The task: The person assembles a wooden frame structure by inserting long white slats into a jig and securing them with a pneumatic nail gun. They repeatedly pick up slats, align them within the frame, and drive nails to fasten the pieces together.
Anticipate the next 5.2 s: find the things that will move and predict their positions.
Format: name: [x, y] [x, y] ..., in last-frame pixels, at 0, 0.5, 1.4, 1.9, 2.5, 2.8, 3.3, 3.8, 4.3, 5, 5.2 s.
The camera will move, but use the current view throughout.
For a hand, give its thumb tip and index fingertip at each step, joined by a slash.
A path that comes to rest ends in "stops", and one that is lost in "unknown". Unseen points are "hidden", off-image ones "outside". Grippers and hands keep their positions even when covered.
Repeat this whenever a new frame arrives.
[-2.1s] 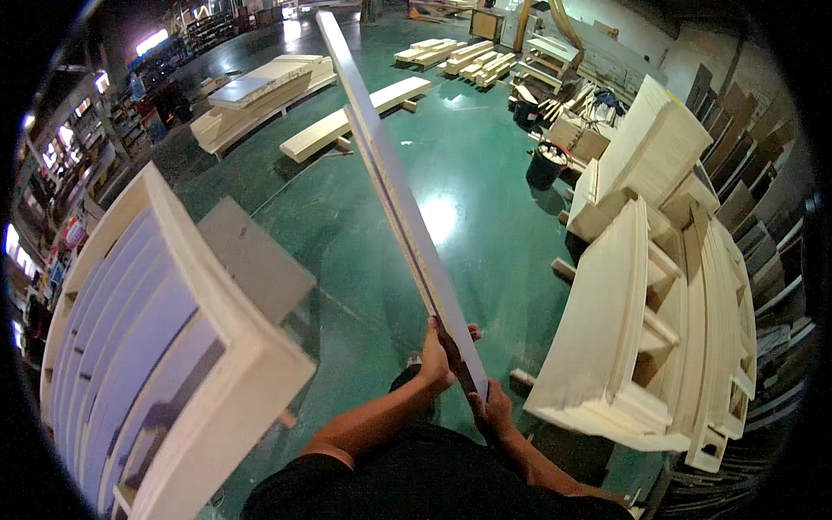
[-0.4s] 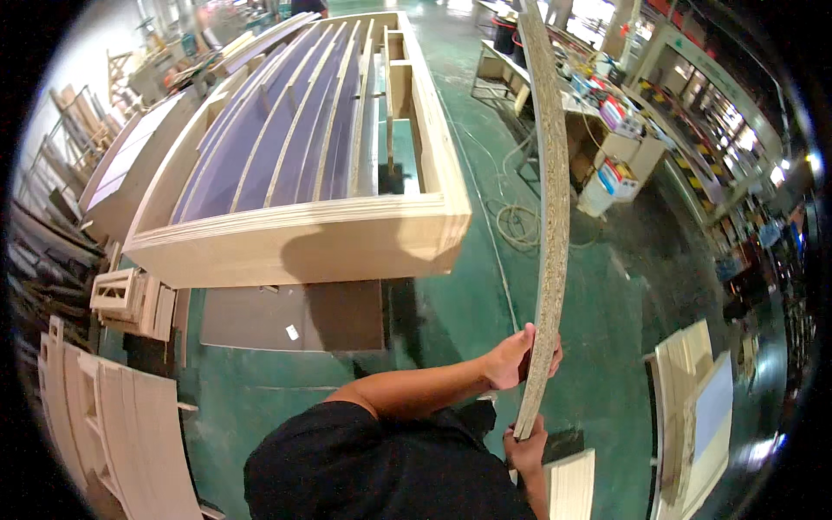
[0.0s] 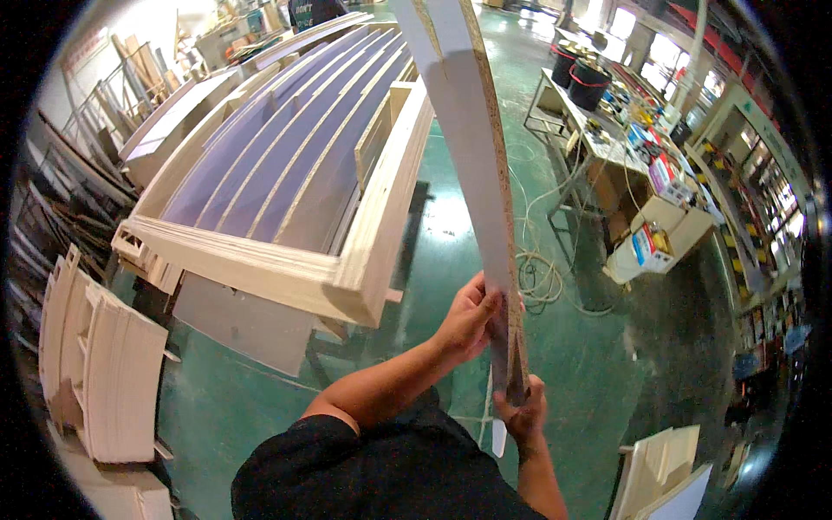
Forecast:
long white-faced chipboard slat: [478, 156] [485, 91] [414, 56] [393, 47] [387, 66] [385, 69] [365, 76] [367, 89] [372, 86] stops
long white-faced chipboard slat: [491, 156] [491, 89] [411, 52] [389, 44] [373, 73] [371, 76] [340, 57] [340, 74] [362, 86] [360, 98] [372, 79]
left hand: [491, 291]/[507, 284] [515, 125]/[516, 125] [415, 52]/[410, 51] [386, 47]/[373, 53] [396, 62]/[386, 65] [377, 81]/[363, 65] [368, 87]/[351, 83] [367, 96]/[356, 96] [367, 98]/[354, 88] [368, 105]/[349, 98] [366, 103]/[350, 101]
right hand: [495, 396]/[520, 380] [568, 235]/[562, 212] [471, 49]/[465, 40] [413, 39]/[409, 29] [395, 52]/[388, 47] [394, 53]/[389, 49] [388, 39]/[383, 37] [384, 40]/[379, 38] [384, 55]/[381, 53] [390, 56]/[386, 56] [397, 56]/[390, 55]

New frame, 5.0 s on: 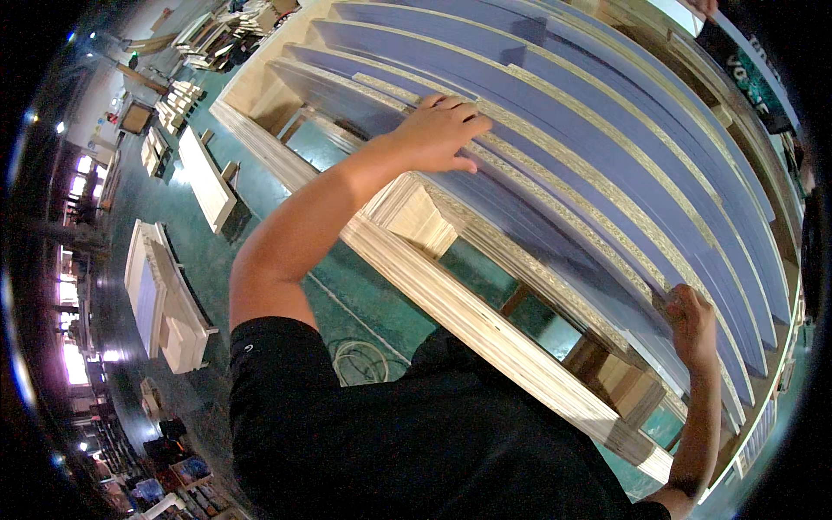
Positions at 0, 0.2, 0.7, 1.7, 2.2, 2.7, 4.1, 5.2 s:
long white-faced chipboard slat: [539, 195] [558, 208] [626, 276] [569, 213] [566, 205] [566, 198] [580, 219] [580, 227]
long white-faced chipboard slat: [553, 186] [568, 203] [635, 272] [576, 207] [573, 198] [572, 191] [588, 214] [589, 224]
long white-faced chipboard slat: hidden hidden hidden hidden hidden hidden [652, 144] [587, 181]
left hand: [471, 167]/[487, 127] [483, 167]/[491, 135] [446, 154]/[453, 121] [517, 198]/[520, 163] [537, 214]/[540, 177] [519, 193]/[526, 169] [490, 167]/[503, 140] [423, 189]/[429, 169]
right hand: [674, 307]/[678, 295] [664, 322]/[673, 304] [661, 347]/[681, 315] [678, 346]/[692, 332] [663, 326]/[681, 311] [676, 334]/[691, 320] [733, 283]/[752, 257] [637, 352]/[644, 340]

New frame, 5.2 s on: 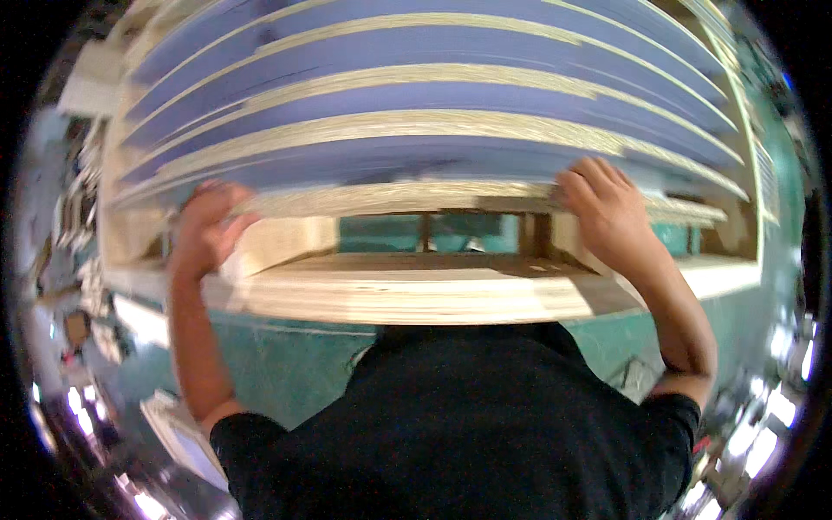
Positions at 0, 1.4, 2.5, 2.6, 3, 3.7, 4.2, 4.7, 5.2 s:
long white-faced chipboard slat: [416, 129] [464, 128] [538, 130] [539, 131] [494, 126] [400, 115] [349, 118] [344, 117] [339, 123]
long white-faced chipboard slat: [422, 120] [470, 119] [573, 125] [574, 127] [515, 118] [403, 104] [351, 108] [344, 106] [339, 112]
left hand: [257, 215]/[249, 195] [252, 202]/[245, 164] [327, 152]/[321, 117] [329, 151]/[323, 116] [342, 154]/[331, 118] [376, 146]/[363, 117] [249, 171]/[247, 133] [241, 165]/[240, 140] [244, 163]/[240, 141]
right hand: [573, 202]/[571, 186] [586, 168]/[571, 138] [699, 175]/[699, 170] [700, 176]/[699, 170] [691, 177]/[693, 152] [632, 149]/[626, 127] [608, 156]/[596, 119] stops

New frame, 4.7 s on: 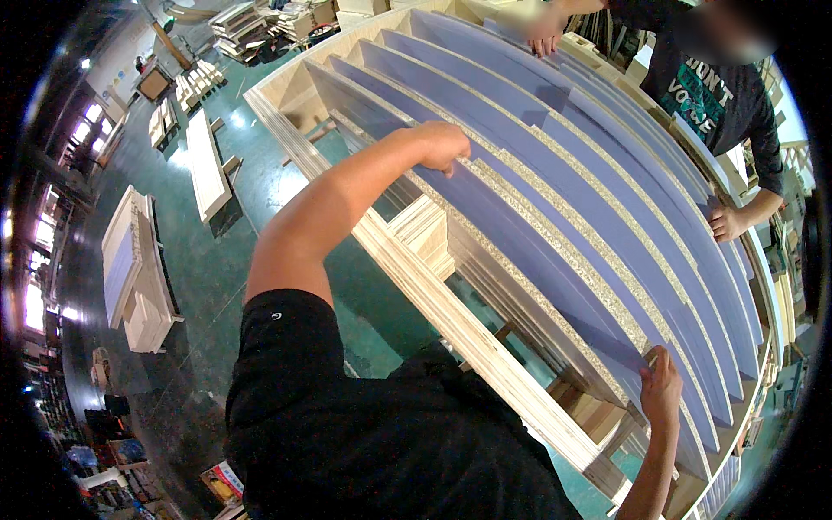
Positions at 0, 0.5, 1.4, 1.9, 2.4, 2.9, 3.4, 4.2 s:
long white-faced chipboard slat: [546, 227] [542, 228] [549, 238] [554, 282] [550, 264] [474, 163] stops
long white-faced chipboard slat: [553, 222] [547, 222] [555, 232] [584, 292] [581, 282] [524, 194] stops
left hand: [448, 173]/[462, 159] [451, 175]/[462, 160] [447, 174]/[453, 161] [436, 182]/[461, 155] [432, 178]/[454, 159] [549, 223]/[579, 214] [572, 401]/[612, 402] [348, 322]/[367, 323]
right hand: [647, 375]/[656, 351] [647, 379]/[658, 353] [648, 376]/[658, 350] [621, 368]/[633, 352] [615, 355]/[625, 341] [631, 414]/[655, 417] [354, 472]/[352, 469] outside

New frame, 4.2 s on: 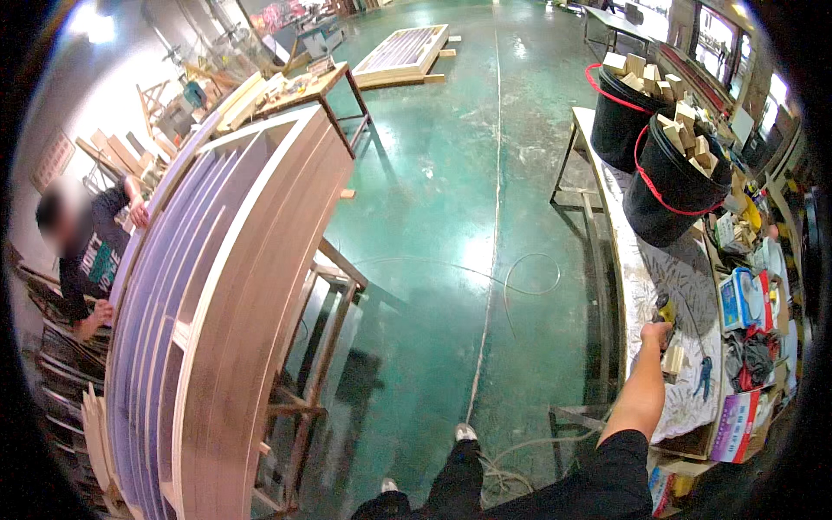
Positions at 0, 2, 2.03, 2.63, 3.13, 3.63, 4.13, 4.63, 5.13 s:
yellow pneumatic nail gun: [663, 316] [133, 460] [134, 460] [144, 473] [139, 478] [142, 469] [143, 466] [132, 452] [312, 494]
left hand: outside/[330, 514] outside/[167, 492] outside/[167, 491] outside/[168, 494] outside/[168, 492] outside/[169, 493] outside/[168, 493] outside/[165, 493] outside/[170, 501]
right hand: [653, 324]/[668, 323] [127, 459]/[134, 441] [133, 461]/[133, 441] [149, 474]/[145, 460] [148, 479]/[146, 470] [148, 470]/[145, 454] [149, 468]/[145, 451] [141, 464]/[134, 436] [322, 482]/[337, 476]

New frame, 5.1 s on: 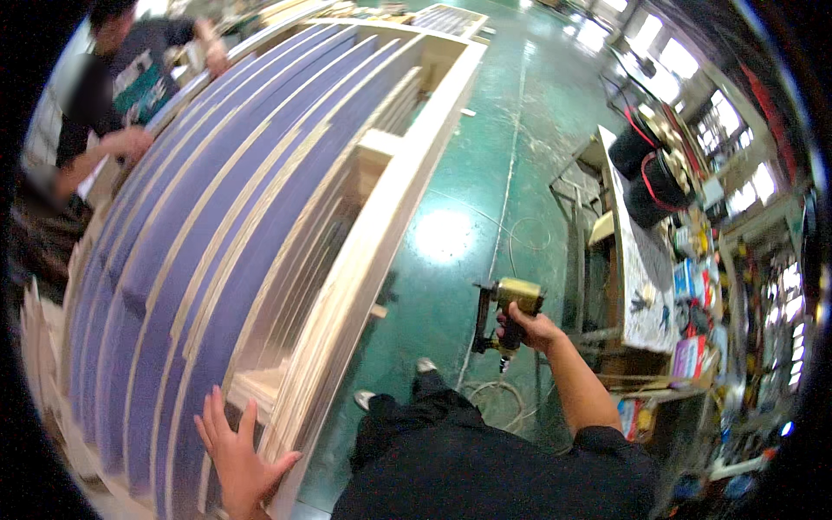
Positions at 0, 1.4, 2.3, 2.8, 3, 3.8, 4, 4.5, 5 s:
yellow pneumatic nail gun: [510, 312] [574, 382] [662, 295] [656, 279] [649, 284] [716, 261] [711, 288] [667, 349] [663, 363]
left hand: [293, 454]/[248, 405] [464, 294]/[462, 298] [534, 249]/[526, 252] [562, 252]/[555, 254] [557, 248]/[551, 251] [543, 235]/[536, 240] [553, 240]/[547, 244] [612, 279]/[608, 278] [618, 290]/[615, 286]
right hand: [509, 303]/[500, 310] [569, 387]/[567, 395] [659, 291]/[659, 293] [659, 279]/[653, 282] [645, 281]/[645, 285] [706, 257]/[711, 260] [718, 295]/[712, 290] [679, 357]/[668, 356] [669, 368]/[664, 362]

